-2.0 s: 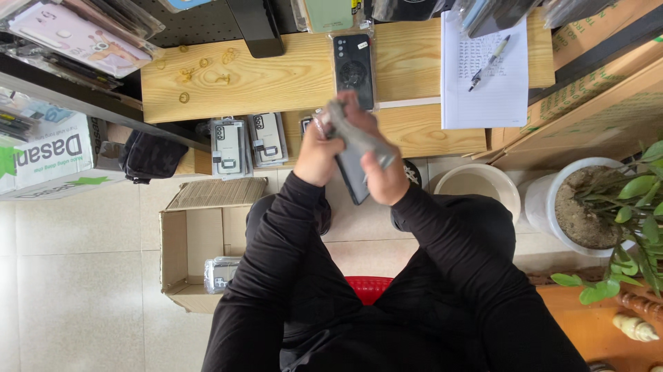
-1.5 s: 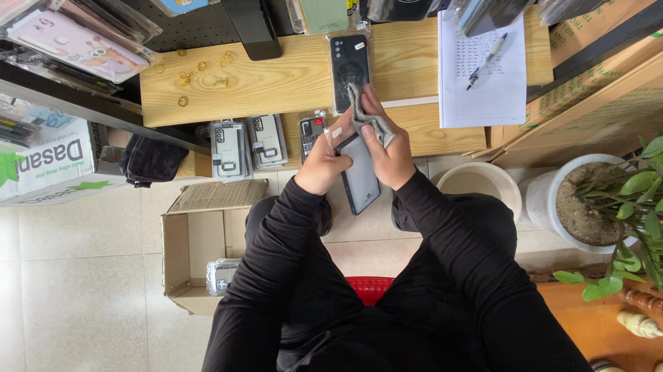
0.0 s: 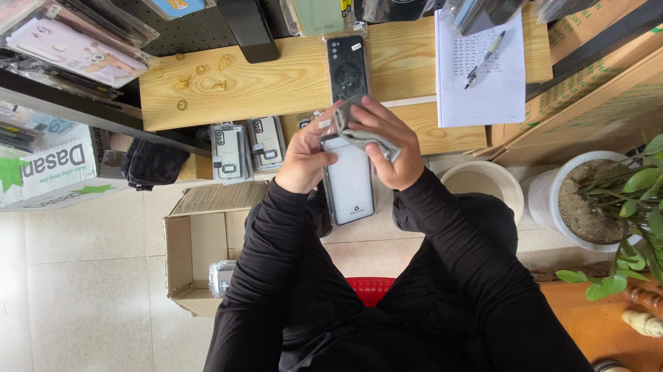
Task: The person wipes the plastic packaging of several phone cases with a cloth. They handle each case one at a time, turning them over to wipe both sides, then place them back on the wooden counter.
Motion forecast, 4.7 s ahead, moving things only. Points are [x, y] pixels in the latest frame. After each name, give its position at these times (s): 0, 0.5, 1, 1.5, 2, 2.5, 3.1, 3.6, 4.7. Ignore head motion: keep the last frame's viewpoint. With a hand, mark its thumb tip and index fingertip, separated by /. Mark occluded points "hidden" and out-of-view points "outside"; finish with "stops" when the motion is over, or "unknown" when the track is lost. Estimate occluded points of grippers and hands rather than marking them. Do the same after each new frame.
gray cleaning cloth: [365, 129] [383, 122] [367, 123] [387, 117] [356, 125] [353, 133] [374, 130] [389, 118] [376, 142]
packaged S20FE phone case with red label: [348, 176] [338, 157] [360, 175] [362, 175] [362, 182] [359, 185] [350, 176] [340, 155] [331, 144]
left hand: [341, 160]/[339, 111] [333, 157]/[328, 97] [355, 170]/[361, 111] [356, 170]/[365, 116] [355, 163]/[361, 135] [364, 167]/[367, 133] [344, 168]/[345, 111] [335, 156]/[331, 96] [316, 116]/[315, 101]
right hand: [370, 151]/[349, 127] [409, 116]/[390, 109] [360, 133]/[364, 102] [394, 101]/[390, 106] [350, 157]/[337, 136] [342, 170]/[329, 149] [375, 139]/[360, 126] [402, 110]/[389, 107] [367, 124]/[375, 131]

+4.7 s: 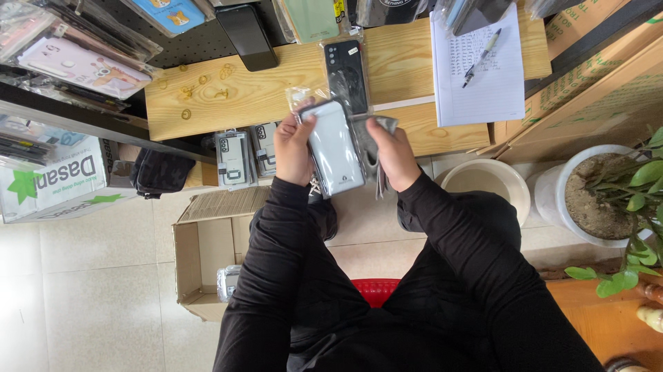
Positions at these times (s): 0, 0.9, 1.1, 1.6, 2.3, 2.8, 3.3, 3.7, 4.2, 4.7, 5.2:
gray cleaning cloth: [375, 143] [390, 119] [368, 141] [378, 112] [328, 152] [392, 108] [422, 85] [405, 103] [394, 96] [331, 147] [386, 139]
packaged S20FE phone case with red label: [330, 146] [304, 112] [296, 111] [280, 110] [335, 104] [380, 164] [390, 163] [360, 131] [365, 129] [314, 99] [312, 114]
left hand: [315, 119]/[313, 105] [286, 109]/[297, 99] [278, 103]/[299, 96] [264, 109]/[286, 97] [315, 125]/[344, 119] [387, 160]/[394, 132] [390, 176]/[399, 138] [351, 140]/[341, 112] [361, 138]/[365, 123] [294, 114]/[301, 97] [310, 125]/[294, 101]
right hand: [366, 125]/[375, 132] [415, 108]/[403, 114] [388, 122]/[384, 126] [387, 131]/[385, 102] [326, 191]/[317, 145] [390, 132]/[390, 85] [450, 90]/[438, 82] [436, 94]/[413, 88] [389, 133]/[391, 87] [319, 188]/[307, 161] [383, 125]/[391, 144]

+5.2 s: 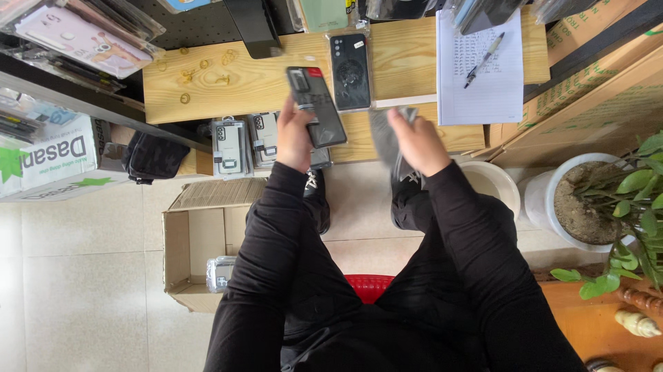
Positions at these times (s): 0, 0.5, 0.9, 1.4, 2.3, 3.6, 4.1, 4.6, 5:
gray cleaning cloth: [388, 134] [413, 107] [412, 106] [380, 117] [370, 108] [394, 104] [408, 86] [395, 86] [424, 67]
packaged S20FE phone case with red label: [316, 105] [352, 66] [351, 65] [332, 53] stops
packaged S20FE phone case with red label: [320, 155] [320, 155] [320, 155] [320, 155] [320, 155] [320, 155] [320, 155] [271, 75] [365, 134]
left hand: [313, 116]/[298, 92] [341, 80]/[343, 60] [361, 98]/[342, 66] [355, 103]/[350, 97] [353, 96]/[343, 99] [338, 114]/[327, 135] [332, 149]/[297, 134] [308, 153]/[281, 129] [404, 175]/[380, 164]
right hand: [387, 119]/[392, 140] [434, 87]/[442, 118] [435, 84]/[437, 112] [395, 104]/[390, 97] [398, 106]/[419, 61] [424, 87]/[399, 84] [435, 71]/[423, 66] [426, 67]/[414, 62] [443, 52]/[445, 64]

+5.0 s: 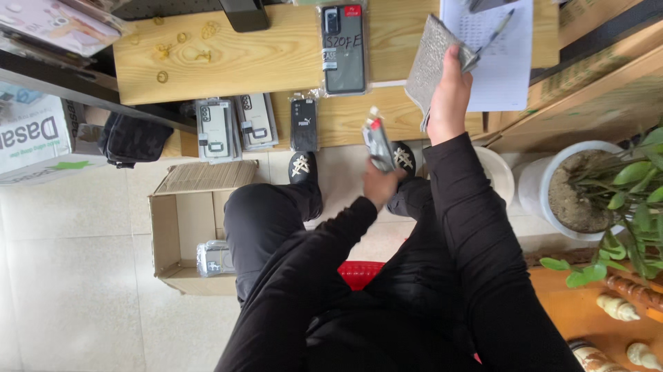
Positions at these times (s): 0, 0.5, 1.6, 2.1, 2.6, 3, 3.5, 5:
gray cleaning cloth: [433, 67] [423, 105] [372, 112] [348, 137] [363, 163] [396, 104] [351, 137] [425, 114]
packaged S20FE phone case with red label: [378, 143] [394, 89] [364, 113] [336, 107] [298, 100] [380, 159] [358, 107] [371, 110]
left hand: [405, 177]/[380, 164] [399, 146]/[361, 100] [345, 121]/[364, 101] [318, 111]/[326, 84] [273, 92]/[275, 66] [380, 130]/[392, 109] [304, 107]/[337, 86] [370, 133]/[373, 126]
right hand: [456, 54]/[455, 65] [423, 73]/[416, 82] [354, 165]/[352, 116] [336, 184]/[324, 150] [361, 158]/[351, 137] [386, 155]/[378, 98] [335, 182]/[323, 146] [441, 124]/[433, 90]

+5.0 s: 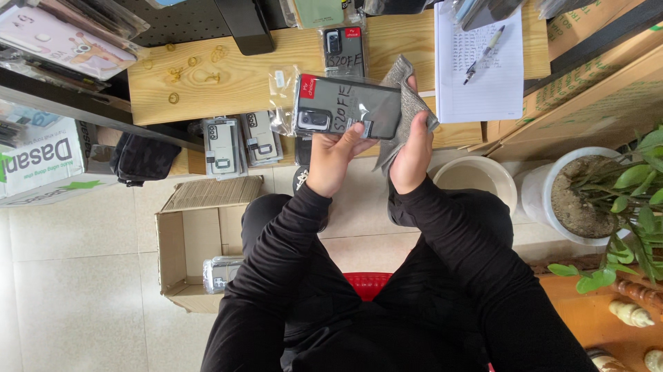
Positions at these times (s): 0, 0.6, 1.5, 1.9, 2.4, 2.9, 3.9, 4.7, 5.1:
gray cleaning cloth: [406, 109] [354, 147] [415, 99] [376, 136] [375, 120] [384, 112] [394, 99] [349, 142] [377, 111]
packaged S20FE phone case with red label: [345, 107] [289, 89] [354, 106] [324, 100] [303, 98] [354, 123] [366, 132] [342, 105] [370, 152]
left hand: [357, 131]/[359, 124] [308, 112]/[310, 108] [365, 132]/[367, 120] [342, 122]/[341, 108] [302, 111]/[300, 94] [353, 137]/[357, 115] [365, 146]/[369, 124] [316, 110]/[353, 101] [360, 127]/[383, 126]
right hand: [422, 118]/[413, 85] [384, 143]/[380, 131] [454, 97]/[430, 72] [395, 129]/[384, 119] [375, 149]/[365, 117] [380, 133]/[381, 90] [399, 117]/[392, 79] [330, 179]/[320, 139] [369, 137]/[367, 93]

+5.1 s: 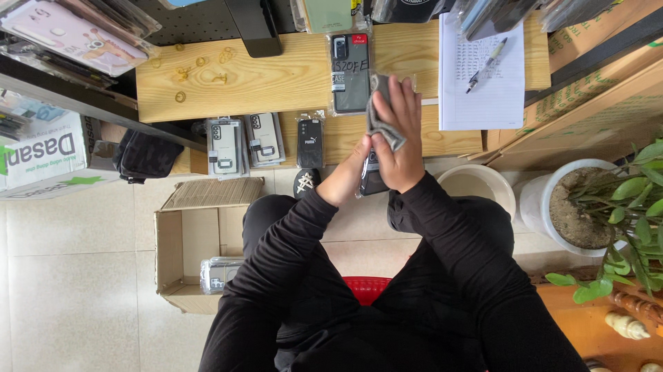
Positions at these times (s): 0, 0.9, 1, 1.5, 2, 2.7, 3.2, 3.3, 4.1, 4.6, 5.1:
gray cleaning cloth: [384, 114] [349, 154] [358, 144] [404, 111] [383, 127] [367, 156] [407, 123] [406, 124] [393, 143] [421, 113] [336, 181]
packaged S20FE phone case with red label: [375, 155] [351, 108] [357, 107] [384, 160] [338, 120] [350, 113] [378, 142] [372, 138] [371, 139] [388, 154] [321, 127]
left hand: [366, 130]/[388, 130] [317, 113]/[331, 88] [322, 116]/[340, 91] [390, 176]/[389, 125] [339, 133]/[336, 90] [344, 126]/[336, 89] [379, 143]/[367, 106] [367, 135]/[356, 102] [370, 146]/[357, 107] [388, 149]/[378, 107] [299, 121]/[324, 106]
right hand: [375, 139]/[375, 97] [346, 188]/[329, 152] [354, 175]/[339, 139] [403, 122]/[404, 83] [398, 143]/[378, 114] [369, 169]/[356, 129] [420, 134]/[396, 92] [425, 131]/[399, 90] [405, 166]/[390, 119] [444, 123]/[422, 91] [329, 217]/[315, 171]

